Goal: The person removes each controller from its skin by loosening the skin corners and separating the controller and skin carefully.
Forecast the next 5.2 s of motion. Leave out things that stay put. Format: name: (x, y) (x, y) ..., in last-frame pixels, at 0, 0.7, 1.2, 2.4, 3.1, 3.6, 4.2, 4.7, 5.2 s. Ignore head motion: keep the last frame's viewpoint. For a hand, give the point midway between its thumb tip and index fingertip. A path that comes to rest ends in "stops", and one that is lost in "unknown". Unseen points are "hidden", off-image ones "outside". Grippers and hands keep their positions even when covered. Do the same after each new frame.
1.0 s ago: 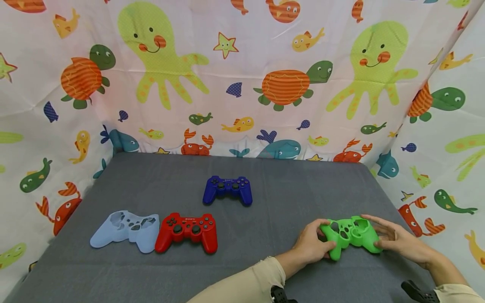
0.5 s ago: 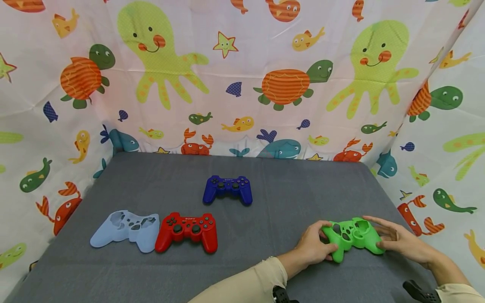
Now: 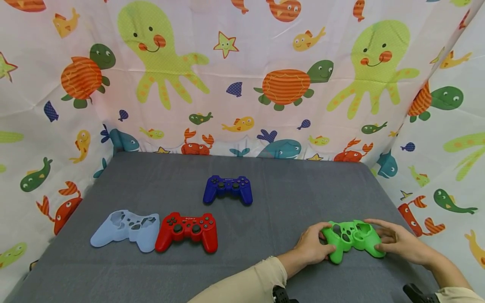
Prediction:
dark blue game controller: (227, 188) (227, 188) (227, 188) (227, 188) (228, 187) (229, 183) (231, 187) (233, 192) (239, 197)
left hand: (335, 235) (331, 226) (302, 206) (210, 179) (215, 182) (215, 179) (216, 184) (219, 190) (223, 194)
right hand: (366, 230) (366, 212) (322, 200) (253, 183) (247, 184) (248, 181) (252, 185) (255, 189) (260, 194)

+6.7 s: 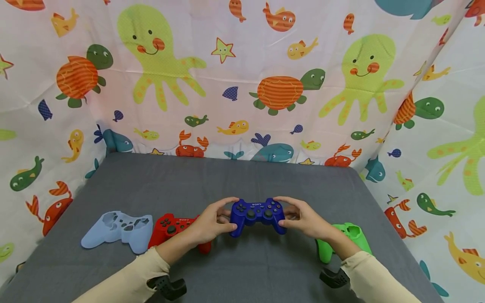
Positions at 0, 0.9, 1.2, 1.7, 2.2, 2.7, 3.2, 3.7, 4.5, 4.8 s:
dark blue game controller: (258, 213) (271, 220) (276, 223) (281, 227) (286, 230) (290, 235) stops
left hand: (241, 211) (254, 218) (259, 222) (264, 226) (269, 230) (272, 234) stops
right hand: (277, 210) (289, 216) (294, 219) (299, 224) (304, 228) (307, 232) stops

